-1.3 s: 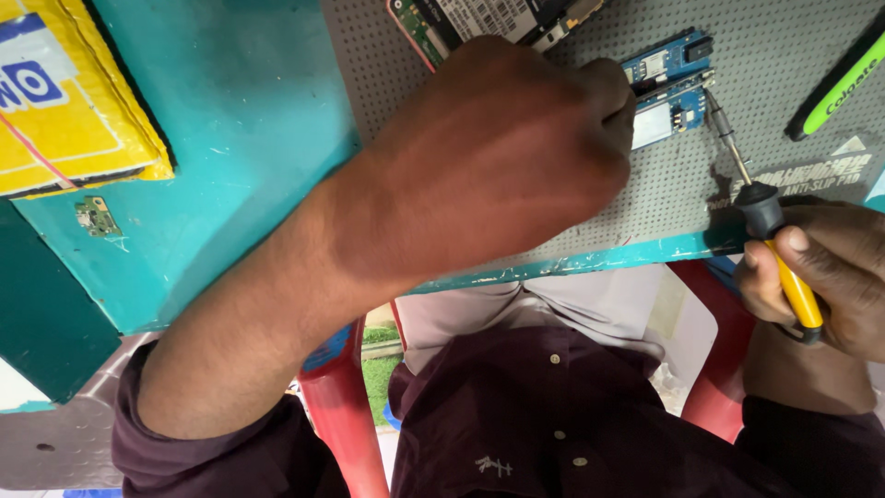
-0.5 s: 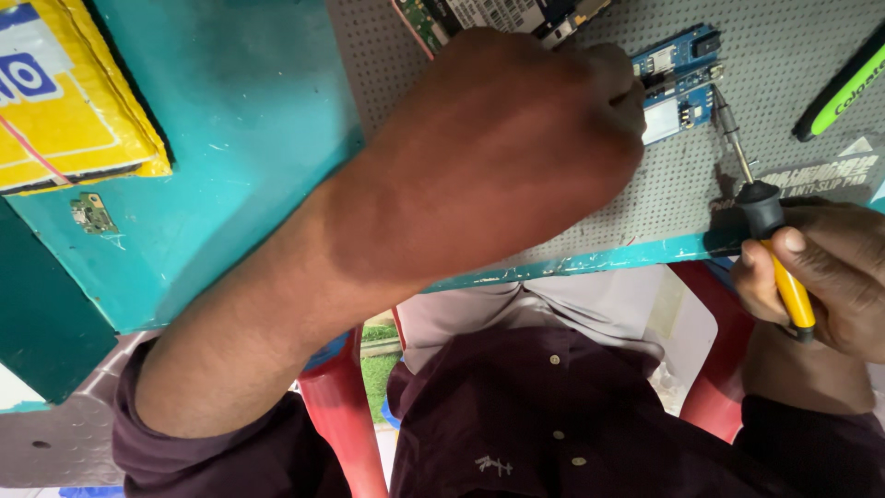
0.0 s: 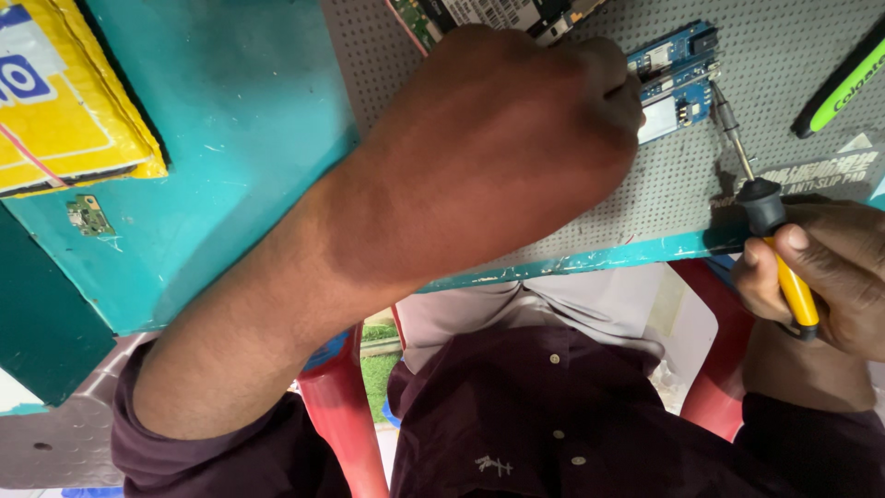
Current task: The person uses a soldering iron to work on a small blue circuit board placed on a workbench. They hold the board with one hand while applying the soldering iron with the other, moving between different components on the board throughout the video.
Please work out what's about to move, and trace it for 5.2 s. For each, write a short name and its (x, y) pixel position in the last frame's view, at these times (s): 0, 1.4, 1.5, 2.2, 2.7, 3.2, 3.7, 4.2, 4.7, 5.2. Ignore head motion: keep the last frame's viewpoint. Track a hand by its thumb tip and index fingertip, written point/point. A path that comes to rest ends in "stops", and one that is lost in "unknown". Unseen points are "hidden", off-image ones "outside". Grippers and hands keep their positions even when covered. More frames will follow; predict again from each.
yellow and black soldering iron: (765, 216) (766, 217) (766, 217) (766, 219) (764, 220) (764, 220) (771, 207) (792, 198) (808, 195) (804, 197)
metal tweezers: (661, 79) (661, 82) (662, 82) (664, 82) (663, 84) (663, 84) (673, 78) (683, 9) hidden hidden
left hand: (588, 148)/(570, 143) (591, 138)/(562, 142) (590, 142)/(560, 147) (593, 132)/(567, 136) (593, 139)/(568, 143) (590, 153)/(561, 153) (613, 130)/(604, 114) (590, 72)/(592, 79) (619, 99)/(575, 118) (599, 106)/(569, 121)
right hand: (780, 235)/(775, 281) (780, 234)/(775, 279) (781, 234)/(771, 276) (774, 239)/(766, 273) (776, 241)/(770, 279) (774, 239)/(767, 283) (783, 239)/(769, 244) (774, 227)/(818, 216) (785, 228)/(833, 213) (781, 233)/(827, 215)

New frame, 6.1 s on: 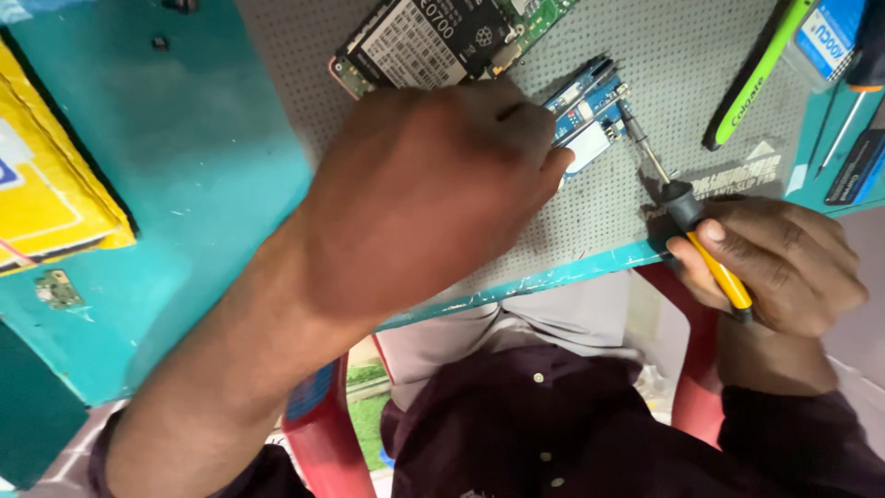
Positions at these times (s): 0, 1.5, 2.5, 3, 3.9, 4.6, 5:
right hand: (668, 242)/(701, 224) (661, 232)/(690, 221) (669, 233)/(696, 222) (664, 235)/(698, 226) (684, 233)/(697, 213) stops

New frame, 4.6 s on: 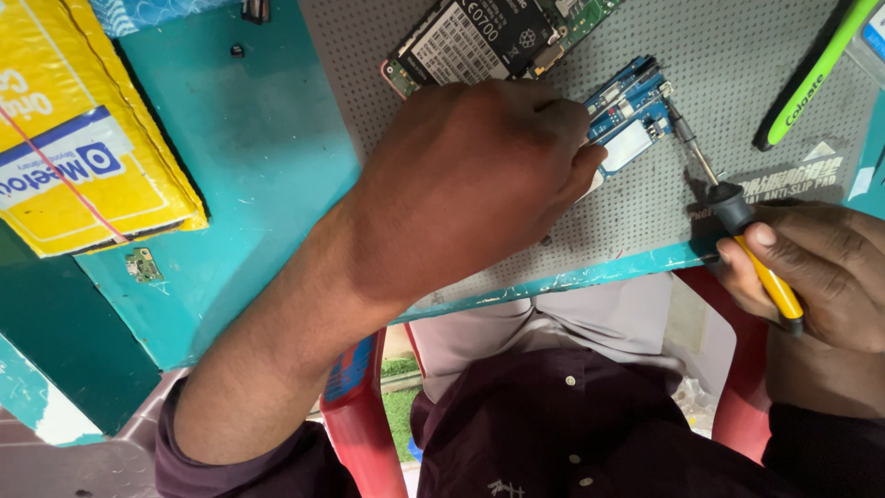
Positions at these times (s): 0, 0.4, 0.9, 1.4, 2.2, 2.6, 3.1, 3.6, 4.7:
left hand: (595, 163)/(545, 156) (596, 160)/(544, 153) (594, 155)/(541, 151) (595, 158)/(541, 154) (594, 159)/(542, 152) (590, 162)/(539, 155) (590, 162)/(540, 156) (586, 157)/(542, 153) (573, 164)/(549, 146)

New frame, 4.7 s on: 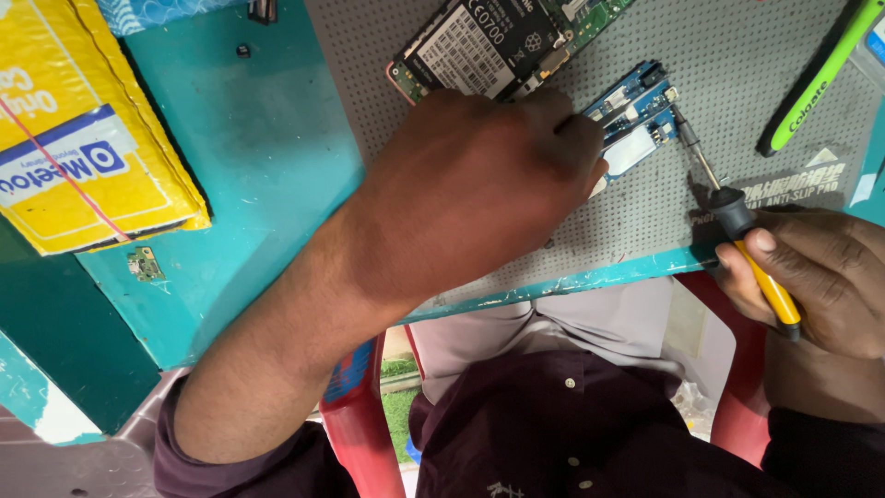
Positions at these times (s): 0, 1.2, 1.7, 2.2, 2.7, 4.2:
right hand: (725, 240)/(754, 225) (733, 248)/(750, 235) (726, 247)/(754, 231) (717, 246)/(751, 231) (731, 248)/(754, 234) (747, 252)/(749, 267)

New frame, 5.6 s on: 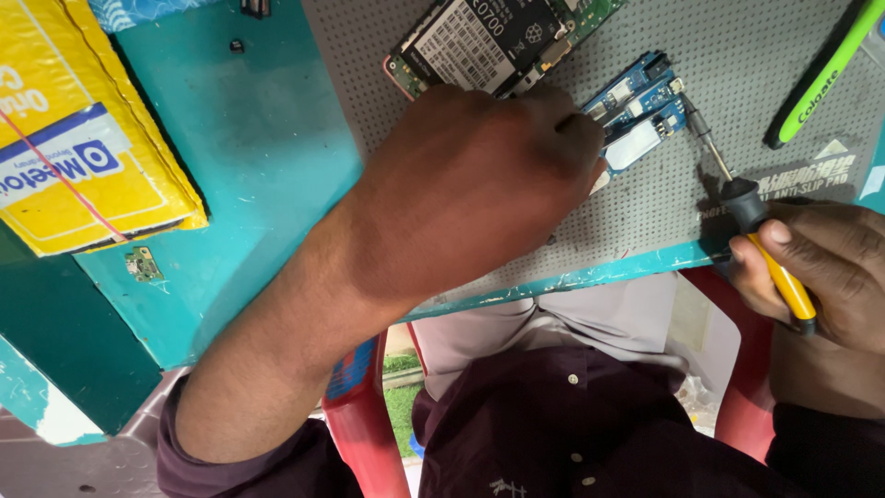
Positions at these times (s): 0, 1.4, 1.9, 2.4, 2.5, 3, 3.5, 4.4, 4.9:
yellow and black soldering iron: (748, 212) (747, 215) (747, 215) (746, 216) (746, 217) (749, 220) (766, 227) (774, 221) (757, 218)
metal tweezers: (617, 118) (614, 122) (614, 123) (609, 131) (608, 131) (605, 139) (616, 138) (645, 171) (606, 148)
blue circuit board with white keypad side: (619, 127) (619, 127) (619, 127) (619, 127) (619, 127) (619, 127) (619, 127) (643, 151) (634, 176)
left hand: (566, 166)/(548, 152) (569, 169)/(546, 155) (555, 173)/(556, 155) (557, 179)/(546, 171) (557, 180)/(542, 173) (547, 199)/(530, 194) (598, 182)/(586, 157) (621, 206)/(622, 150) (579, 193)/(595, 168)
right hand: (752, 244)/(753, 227) (731, 245)/(763, 284) (743, 244)/(748, 254) (743, 246)/(742, 250) (742, 251)/(745, 240) (760, 243)/(758, 256) (804, 244)/(759, 266) (800, 212)/(752, 246) (773, 219)/(728, 236)

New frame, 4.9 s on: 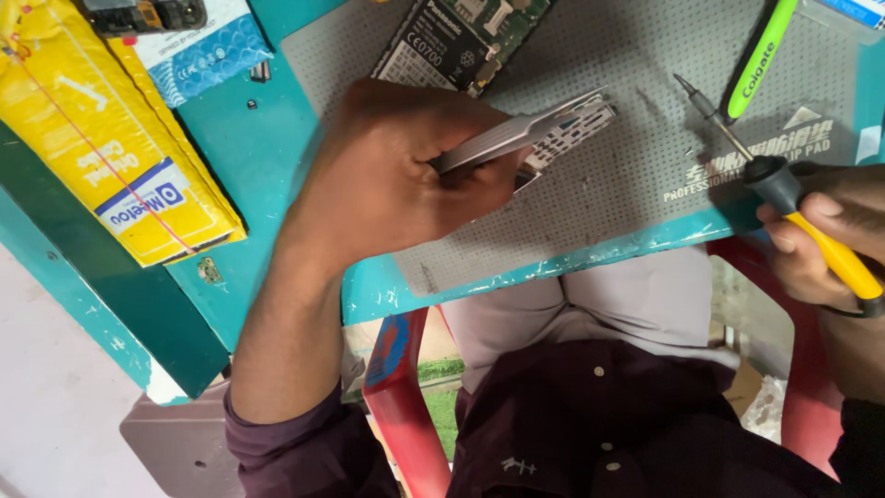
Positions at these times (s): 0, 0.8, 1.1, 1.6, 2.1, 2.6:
metal tweezers: (514, 134) (515, 137) (515, 130) (527, 135) (509, 114) (475, 58)
blue circuit board with white keypad side: (539, 155) (545, 166) (534, 168) (522, 178) (517, 155) (481, 108)
left hand: (501, 174)/(506, 152) (510, 171)/(519, 148) (500, 165)/(511, 141) (504, 170)/(478, 163) (508, 145)/(472, 147) (467, 88)/(445, 84)
right hand: (794, 187)/(752, 210) (803, 195)/(761, 218) (796, 192)/(749, 219) (819, 176)/(781, 186) (815, 186)/(803, 168) (808, 202)/(784, 195)

